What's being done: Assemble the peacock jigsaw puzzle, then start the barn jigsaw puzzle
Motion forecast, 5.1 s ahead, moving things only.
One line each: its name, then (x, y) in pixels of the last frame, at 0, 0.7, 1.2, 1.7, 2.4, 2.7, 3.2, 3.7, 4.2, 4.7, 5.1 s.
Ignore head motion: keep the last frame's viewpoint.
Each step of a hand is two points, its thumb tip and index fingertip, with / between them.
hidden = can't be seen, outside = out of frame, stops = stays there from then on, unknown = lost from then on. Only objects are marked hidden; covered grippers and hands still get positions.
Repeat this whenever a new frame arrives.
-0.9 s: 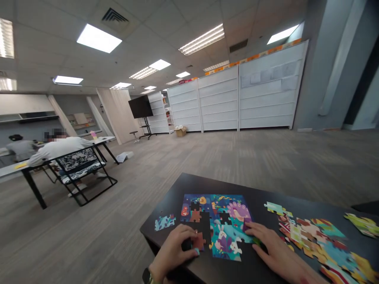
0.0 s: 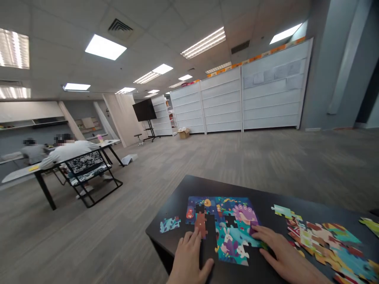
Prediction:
light blue leaf-pattern puzzle section: (170, 224) (170, 224) (170, 224) (170, 224) (183, 247) (183, 246) (188, 249) (195, 250) (204, 269) (200, 249) (200, 251)
left hand: (211, 265)/(204, 235) (203, 228)/(200, 216) (201, 227)/(203, 220) (169, 230)/(169, 217) (187, 266)/(186, 252) (186, 272)/(184, 240) (190, 274)/(189, 243) (201, 274)/(196, 248) (202, 282)/(209, 277) (202, 265)/(207, 255) (206, 283)/(209, 260)
right hand: (259, 249)/(251, 237) (267, 255)/(252, 241) (264, 243)/(253, 235) stops

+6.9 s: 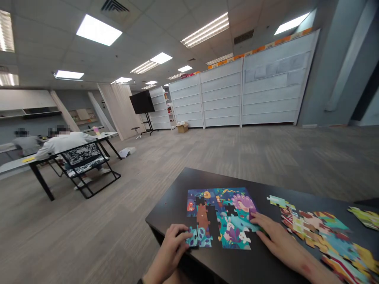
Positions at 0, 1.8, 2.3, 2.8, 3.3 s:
light blue leaf-pattern puzzle section: (198, 237) hidden hidden (209, 239) (209, 239)
pile of loose colorful puzzle pieces: (333, 245) outside outside outside outside
right hand: (257, 231)/(250, 223) outside outside outside outside

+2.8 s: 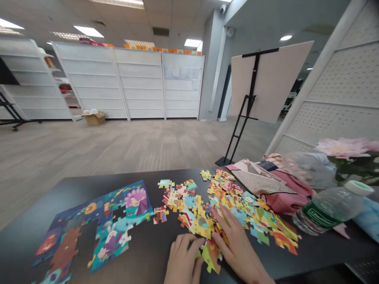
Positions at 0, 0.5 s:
left hand: (197, 259)/(205, 242) (188, 257)/(196, 237)
right hand: (215, 236)/(212, 213) (211, 242)/(203, 237)

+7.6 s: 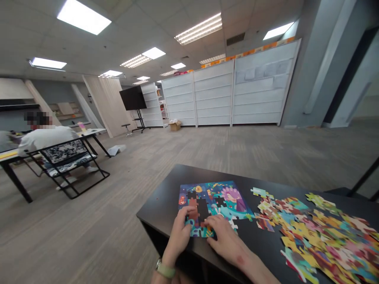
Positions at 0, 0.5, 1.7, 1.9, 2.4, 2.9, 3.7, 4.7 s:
pile of loose colorful puzzle pieces: (320, 238) (320, 238) (320, 238) outside (378, 266) (372, 270) outside (352, 266)
left hand: (188, 227)/(195, 210) (190, 226)/(197, 210) (227, 237)/(234, 225) (235, 235)/(237, 223) (228, 231)/(228, 228) stops
right hand: (214, 239)/(203, 227) (208, 233)/(203, 236) (256, 263)/(242, 246) outside/(300, 265) (296, 281)/(283, 258) outside outside/(339, 281) outside

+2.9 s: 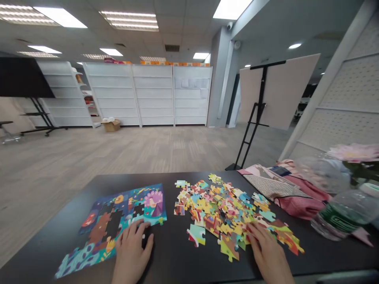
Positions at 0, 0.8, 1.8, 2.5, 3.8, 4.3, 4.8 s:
pile of loose colorful puzzle pieces: (225, 213) (222, 212) (219, 215) (218, 217) stops
right hand: (250, 235)/(246, 225) (220, 238)/(214, 229) (232, 219)/(234, 208) (237, 207)/(230, 200) (222, 213)/(220, 209) (219, 199)/(216, 190) (231, 184)/(228, 175)

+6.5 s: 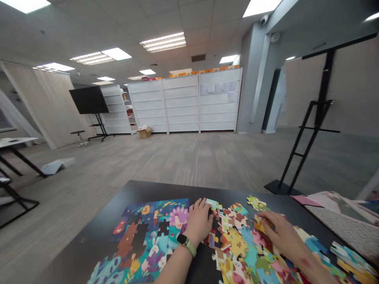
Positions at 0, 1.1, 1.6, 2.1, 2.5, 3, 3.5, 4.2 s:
pile of loose colorful puzzle pieces: (252, 248) outside outside (279, 281) (276, 275) (279, 276) (272, 276) outside
left hand: (210, 215)/(212, 207) (231, 244)/(237, 235) (220, 228)/(221, 209) (220, 236)/(223, 218) (220, 235)/(225, 219) (221, 236)/(229, 221) (221, 236)/(229, 219) (251, 277)/(258, 256)
right hand: (261, 218)/(256, 217) (256, 227)/(252, 222) (263, 217)/(262, 213) (250, 221)/(247, 221) (298, 238)/(292, 226) (282, 219)/(275, 209) (306, 259)/(295, 238) outside

